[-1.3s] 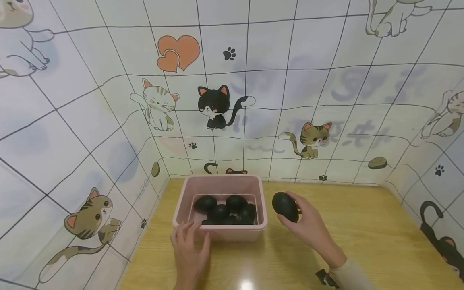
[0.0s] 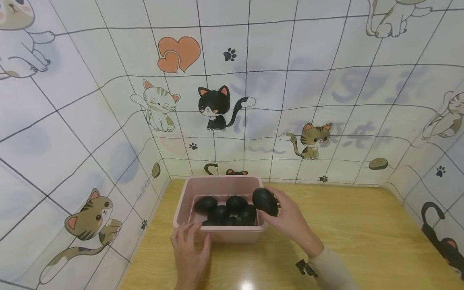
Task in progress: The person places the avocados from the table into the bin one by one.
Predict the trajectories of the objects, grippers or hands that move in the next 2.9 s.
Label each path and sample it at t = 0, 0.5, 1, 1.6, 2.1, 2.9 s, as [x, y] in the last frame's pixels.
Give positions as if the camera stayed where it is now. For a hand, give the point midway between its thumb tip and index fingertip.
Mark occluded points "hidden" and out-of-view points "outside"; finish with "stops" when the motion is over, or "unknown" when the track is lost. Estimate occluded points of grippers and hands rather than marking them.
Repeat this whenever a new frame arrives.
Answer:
dark green avocado: [265, 201] [259, 201] [243, 204] [247, 194] stops
right hand: [264, 199] [258, 199] [261, 200] [271, 205] [282, 213] [314, 226]

